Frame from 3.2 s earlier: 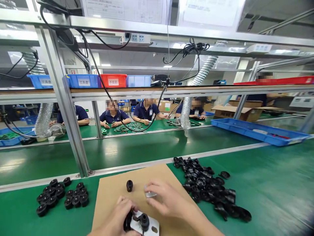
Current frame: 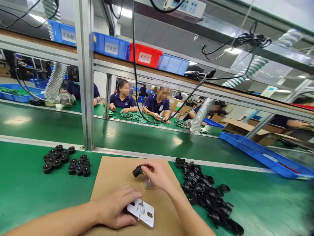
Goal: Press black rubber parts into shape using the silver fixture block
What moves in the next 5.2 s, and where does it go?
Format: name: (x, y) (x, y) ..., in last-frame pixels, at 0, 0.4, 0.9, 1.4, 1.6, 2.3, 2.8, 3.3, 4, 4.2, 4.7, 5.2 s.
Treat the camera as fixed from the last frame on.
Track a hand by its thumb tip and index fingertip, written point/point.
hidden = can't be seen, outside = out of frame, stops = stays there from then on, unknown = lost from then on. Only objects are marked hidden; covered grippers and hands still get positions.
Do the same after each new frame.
silver slotted fixture base: (141, 212) (139, 204) (139, 203) (138, 203) (138, 203) (136, 203) (136, 203) (138, 205) (137, 196) stops
small silver press block: (149, 184) (149, 184) (149, 184) (149, 184) (149, 184) (149, 184) (149, 184) (149, 181) (152, 179) (144, 186) (140, 190) (139, 195)
black rubber assembly: (138, 171) (146, 185) (140, 193) (139, 192) (139, 192) (139, 190) (140, 189) (140, 191) (140, 191) (140, 191) hidden hidden
left hand: (133, 225)/(143, 198) (132, 211)/(136, 193) (133, 210)/(137, 191) (132, 207)/(136, 191) (132, 207)/(136, 190) (132, 203)/(135, 188) (132, 205)/(135, 187) (130, 214)/(137, 193) (130, 206)/(134, 187) (130, 205)/(133, 185) (131, 205)/(134, 185) (130, 207)/(134, 181)
right hand: (141, 167)/(139, 169) (151, 180)/(145, 180) (145, 190)/(138, 192) (144, 190)/(137, 190) (143, 191)/(136, 191) (139, 197)/(134, 188) (141, 200)/(134, 185) (150, 188)/(146, 174) (151, 186)/(149, 177) (145, 193)/(142, 179) (142, 203)/(136, 179) (140, 208)/(133, 183)

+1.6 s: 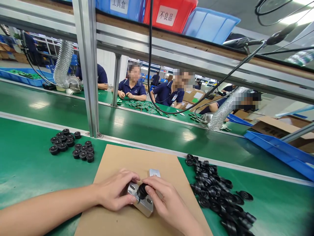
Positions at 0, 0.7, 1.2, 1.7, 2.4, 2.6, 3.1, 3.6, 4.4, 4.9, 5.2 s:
silver slotted fixture base: (140, 199) (139, 198) (139, 198) (140, 200) (140, 190) (138, 188) (137, 187) (137, 190) stops
small silver press block: (155, 174) (155, 174) (155, 174) (154, 175) (158, 174) (148, 181) (143, 184) (143, 190) stops
left hand: (134, 201)/(139, 184) (134, 197)/(139, 181) (134, 199)/(139, 181) (131, 206)/(141, 187) (131, 198)/(137, 180) (132, 197)/(137, 178) (132, 198)/(138, 178) (132, 200)/(138, 174) (133, 201)/(138, 174) (134, 202)/(139, 170) (134, 202)/(139, 169)
right hand: (147, 187)/(139, 185) (143, 192)/(137, 181) (145, 195)/(138, 179) (155, 183)/(152, 168) (156, 182)/(155, 172) (149, 189)/(147, 174) (145, 199)/(140, 173) (142, 204)/(136, 177) (143, 207)/(143, 170) (145, 201)/(140, 171) (143, 202)/(138, 172)

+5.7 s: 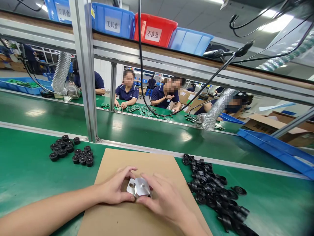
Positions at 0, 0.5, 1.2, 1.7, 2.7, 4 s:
silver slotted fixture base: (136, 189) (136, 188) (134, 188) (138, 195) (134, 199) (133, 199)
small silver press block: (142, 187) (142, 187) (140, 188) (139, 189) (136, 189) (134, 191)
left hand: (134, 202)/(137, 170) (134, 200)/(138, 171) (131, 203)/(138, 169) (132, 199)/(138, 171) (136, 216)/(136, 160) (136, 214)/(137, 160)
right hand: (141, 201)/(140, 173) (139, 195)/(138, 172) (140, 200)/(133, 178) (141, 199)/(141, 186) (136, 202)/(140, 188) (136, 201)/(137, 187)

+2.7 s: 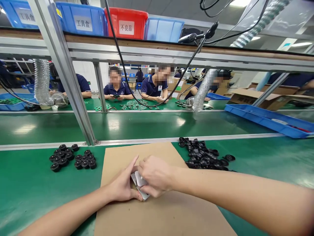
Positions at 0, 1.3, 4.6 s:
silver slotted fixture base: (140, 187) (140, 187) (149, 194)
small silver press block: (140, 178) (139, 182) (154, 161)
left hand: (145, 201)/(137, 154) (144, 199)/(137, 153) (139, 185)/(146, 178)

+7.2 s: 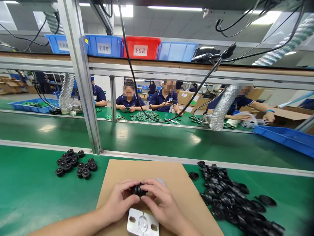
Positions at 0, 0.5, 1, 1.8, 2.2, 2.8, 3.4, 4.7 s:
black rubber cap with stem: (141, 190) (141, 193) (140, 193) (144, 195) (142, 196) (142, 193) (144, 198) (139, 194)
left hand: (141, 199)/(143, 189) (141, 200)/(143, 191) (141, 200)/(142, 191) (140, 204)/(142, 190) (140, 200)/(141, 187) (140, 200)/(142, 188) (138, 203)/(141, 189) (135, 201)/(141, 184)
right hand: (147, 197)/(140, 191) (146, 198)/(138, 193) (147, 196)/(137, 191) (143, 200)/(141, 197) (150, 195)/(139, 191) (144, 201)/(141, 187) (141, 193)/(149, 205) (142, 190)/(141, 195)

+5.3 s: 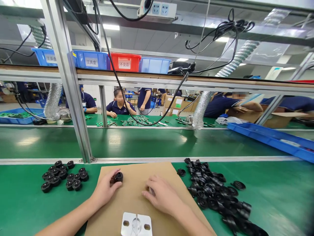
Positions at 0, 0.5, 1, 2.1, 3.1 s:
small silver press block: (151, 191) (164, 202) stops
black rubber cap with stem: (181, 172) (173, 172) (166, 171) hidden (134, 196)
left hand: (120, 183)/(121, 169) (83, 179)/(88, 170) (82, 177)/(86, 173) (132, 202)/(131, 191) (131, 202)/(134, 193)
right hand: (145, 192)/(148, 192) (175, 166)/(178, 168) (164, 171)/(165, 171) unknown

